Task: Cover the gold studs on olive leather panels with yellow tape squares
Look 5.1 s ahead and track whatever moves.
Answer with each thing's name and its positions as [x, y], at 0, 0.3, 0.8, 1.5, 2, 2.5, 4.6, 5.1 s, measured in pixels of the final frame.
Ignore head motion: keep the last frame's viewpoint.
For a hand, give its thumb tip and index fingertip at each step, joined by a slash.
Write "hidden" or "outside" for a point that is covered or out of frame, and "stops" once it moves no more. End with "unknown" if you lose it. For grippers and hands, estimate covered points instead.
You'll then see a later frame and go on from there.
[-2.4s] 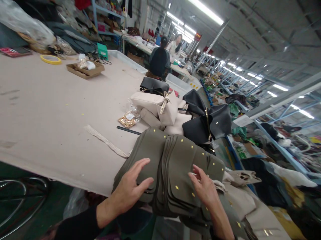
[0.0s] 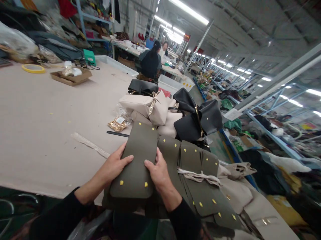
stack of olive leather panels: [136, 161] [137, 163] [138, 165] [136, 166] [138, 167] [138, 168] [138, 172] [138, 172]
white cloth tie strip: [92, 145] [92, 145] [92, 145] [92, 145] [92, 145] [97, 145] [143, 161] [145, 159]
left hand: [135, 155]/[133, 142] [132, 159]/[132, 146] [135, 166]/[133, 150] [139, 160]/[137, 149] [138, 161]/[135, 147] [136, 159]/[135, 148] [147, 150]/[148, 159] [146, 143]/[149, 150]
right hand: [146, 161]/[154, 146] [149, 171]/[149, 158] [169, 175]/[170, 164] [171, 169]/[172, 164] [156, 165]/[155, 161] [190, 171]/[189, 173] [144, 148]/[138, 147] [150, 167]/[149, 170]

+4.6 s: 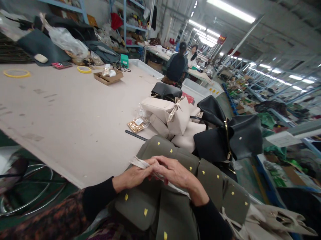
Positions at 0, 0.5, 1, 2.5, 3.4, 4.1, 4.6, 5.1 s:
white cloth tie strip: [153, 171] [156, 169] [148, 167] [152, 172] [153, 174] [151, 173] [141, 169] [145, 171]
left hand: [158, 166]/[159, 176] [160, 156]/[161, 163] [155, 167]/[161, 162] [146, 148]/[139, 159] [140, 145]/[133, 157] [140, 145]/[132, 157] [140, 145]/[132, 156] [139, 143]/[131, 155]
right hand: [156, 164]/[150, 160] [159, 185]/[158, 188] [163, 160]/[153, 164] [171, 171]/[168, 179] [173, 169]/[171, 177] [165, 184]/[171, 190] [160, 157]/[156, 170] [161, 162]/[164, 175]

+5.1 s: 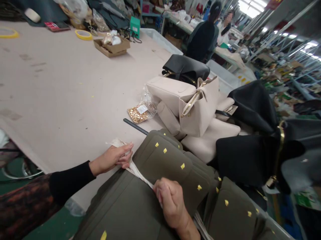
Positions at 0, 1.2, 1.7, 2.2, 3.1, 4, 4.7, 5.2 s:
white cloth tie strip: [140, 176] [184, 203] [164, 184] [146, 175] [155, 189] [150, 191] [151, 180] [147, 187]
left hand: [132, 144]/[119, 160] [211, 218]/[200, 204] [163, 186]/[156, 195] unknown

